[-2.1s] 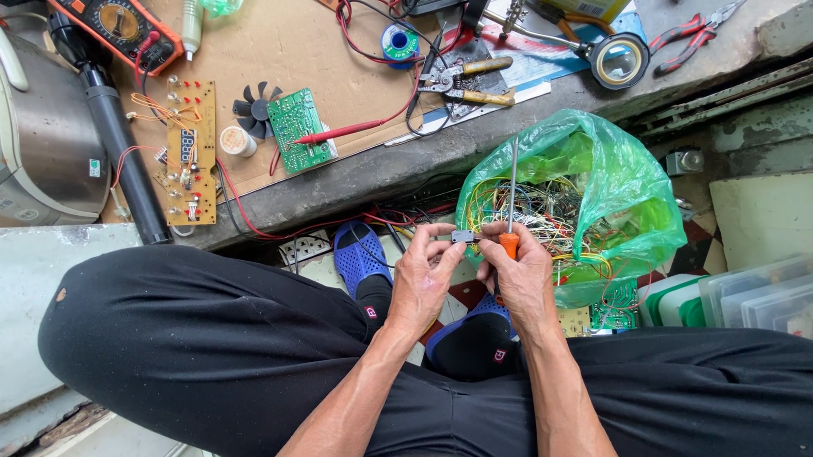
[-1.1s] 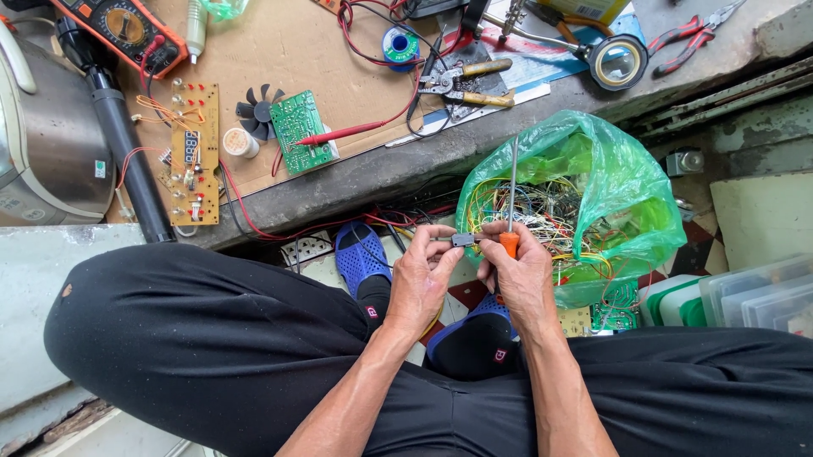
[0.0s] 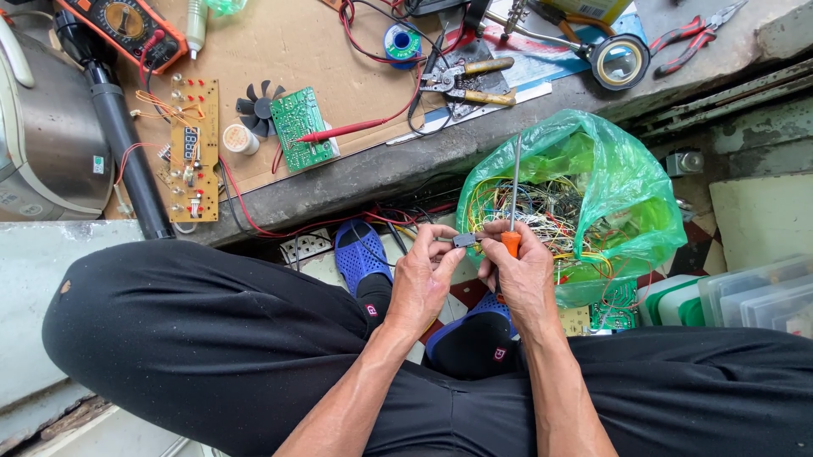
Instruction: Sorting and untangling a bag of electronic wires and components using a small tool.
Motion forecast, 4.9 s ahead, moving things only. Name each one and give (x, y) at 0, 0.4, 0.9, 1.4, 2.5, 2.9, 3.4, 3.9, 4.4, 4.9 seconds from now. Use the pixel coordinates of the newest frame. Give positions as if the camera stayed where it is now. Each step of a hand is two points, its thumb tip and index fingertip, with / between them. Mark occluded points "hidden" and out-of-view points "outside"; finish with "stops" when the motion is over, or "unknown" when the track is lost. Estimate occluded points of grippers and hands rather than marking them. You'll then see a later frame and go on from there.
small black connector with cable: (465, 240) (465, 240) (463, 240) (462, 239) (463, 239) (463, 241) (462, 236) (466, 236) (471, 240) (484, 246)
left hand: (460, 251)/(454, 235) (460, 252)/(455, 236) (459, 252)/(454, 236) (460, 251)/(454, 236) (460, 252)/(453, 237) (460, 253)/(453, 238) (458, 248)/(452, 228) (469, 243)/(470, 228) stops
right hand: (488, 242)/(487, 229) (487, 240)/(487, 229) (486, 241)/(486, 228) (485, 240)/(485, 228) (485, 240)/(485, 228) (485, 241)/(486, 228) (486, 244)/(485, 230) (497, 243)/(497, 226) (499, 254)/(499, 233) (503, 257)/(506, 237)

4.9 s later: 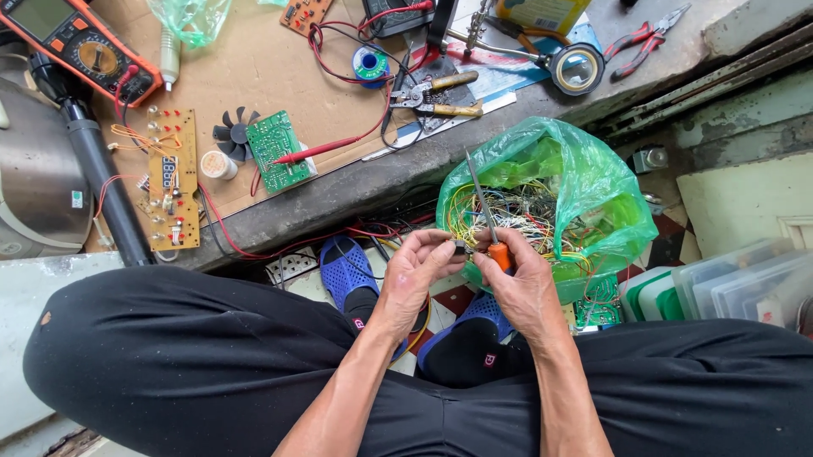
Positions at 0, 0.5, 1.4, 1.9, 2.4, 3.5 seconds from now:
orange-handled screwdriver: (495, 244) (525, 259) (524, 337) (519, 333) (516, 332) (540, 230)
small black connector with cable: (459, 249) (466, 254) (472, 250) (473, 251) (470, 245) (483, 245)
left hand: (449, 245)/(448, 233) (461, 246)/(469, 245) (463, 257)/(471, 244) (468, 262)/(476, 242) (465, 252)/(469, 233) (470, 247)/(478, 239)
right hand: (478, 258)/(479, 239) (513, 269)/(513, 250) (523, 363)/(522, 328) (518, 355)/(515, 323) (512, 354)/(511, 320) (535, 239)/(534, 225)

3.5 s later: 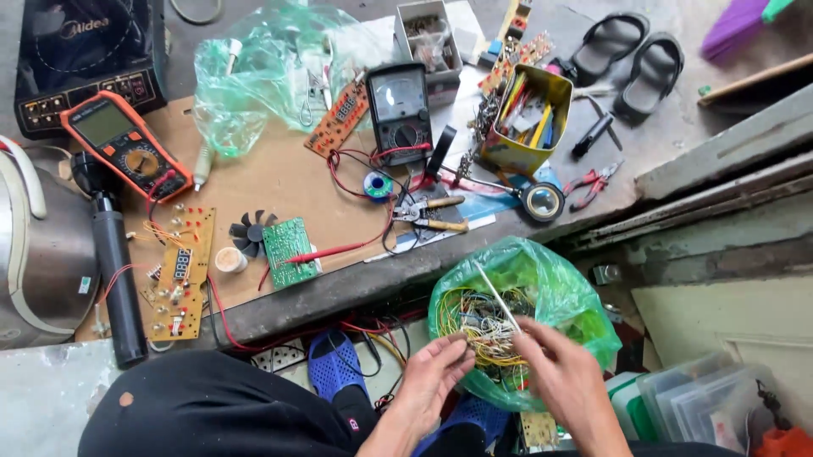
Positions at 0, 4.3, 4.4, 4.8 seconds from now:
orange-handled screwdriver: (521, 334) (462, 189) stops
right hand: (518, 343)/(515, 328) (521, 95)/(519, 100) (518, 93)/(518, 100) (524, 107)/(527, 113)

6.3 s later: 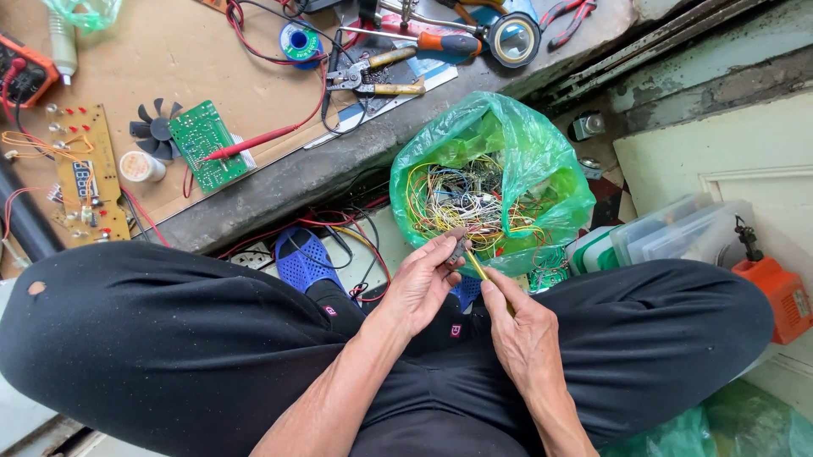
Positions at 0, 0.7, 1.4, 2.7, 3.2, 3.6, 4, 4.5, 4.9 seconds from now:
small black connector with cable: (457, 246) (455, 249) (453, 245) (452, 244) (452, 242) (460, 242) (452, 239) (447, 235) (445, 233)
slim yellow hand tool: (486, 278) (483, 273) (482, 271) (479, 268) (497, 242) (485, 229) (488, 228) (481, 228) (480, 229)
right hand: (488, 293)/(487, 272) (485, 275)/(474, 265) (477, 268)/(468, 250) (477, 268)/(468, 255) (482, 238)/(478, 248) (464, 229)/(467, 236) (467, 226)/(471, 236) (470, 241)/(463, 227) (465, 241)/(459, 228)

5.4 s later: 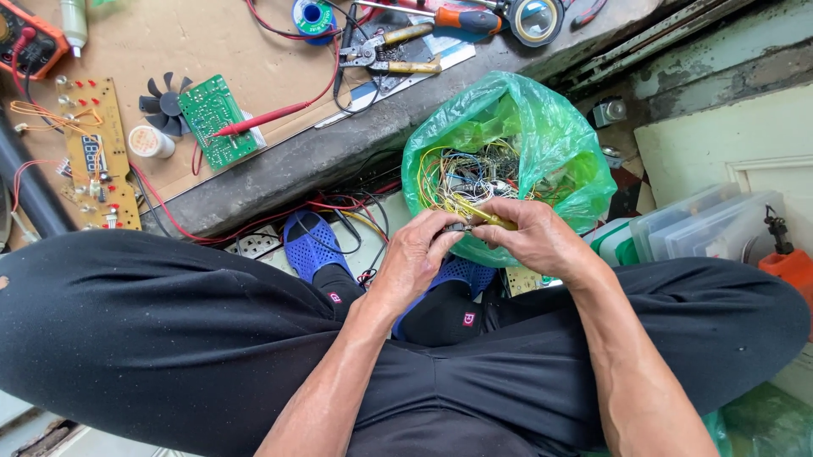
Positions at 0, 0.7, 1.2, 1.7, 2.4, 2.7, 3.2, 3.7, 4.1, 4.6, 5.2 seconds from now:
slim yellow hand tool: (490, 218) (493, 215) (497, 210) (540, 197) (487, 254) (481, 258) (501, 262) (487, 238) (488, 234) (490, 226) (490, 226)
left hand: (461, 234)/(466, 221) (462, 232)/(462, 223) (461, 234)/(469, 219) (446, 221)/(456, 221) (446, 217)/(452, 222) (452, 222)/(453, 208) (445, 222)/(450, 214) (441, 224)/(446, 219) (444, 225)/(448, 223) (460, 248)/(454, 236) (459, 248)/(456, 241)
right hand: (477, 233)/(470, 226) (481, 226)/(473, 216) (485, 227)/(477, 218) (526, 197)/(529, 193) (497, 256)/(482, 250) (487, 261)/(474, 244) (498, 240)/(484, 237) (468, 217)/(471, 225) (463, 215)/(466, 222) (465, 224)/(466, 227) (468, 227)/(466, 236)

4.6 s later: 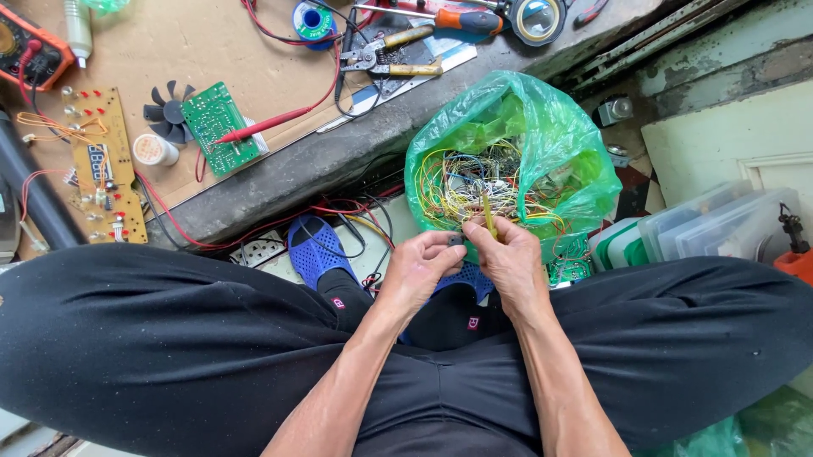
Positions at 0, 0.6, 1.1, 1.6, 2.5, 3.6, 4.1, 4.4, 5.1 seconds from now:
small black connector with cable: (456, 241) (456, 242) (456, 239) (467, 241) (473, 241) (492, 231) (475, 226) (472, 214) (454, 205)
slim yellow hand tool: (492, 227) (492, 226) (497, 224) (501, 219) (510, 273) (508, 254) (501, 252) (490, 248) (489, 239)
left hand: (462, 250)/(457, 237) (461, 249)/(459, 242) (459, 249)/(458, 235) (461, 238)/(471, 239) (463, 241)/(474, 234) (483, 231)/(491, 226) (464, 220)/(474, 218) (464, 222)/(470, 207) (449, 192)/(447, 198)
right hand: (466, 225)/(468, 228) (470, 228)/(468, 238) (475, 223)/(471, 231) (482, 220)/(479, 224) (504, 281)/(502, 254) (506, 271)/(508, 243) (500, 261)/(492, 235) (494, 258)/(484, 234) (498, 244)/(482, 231)

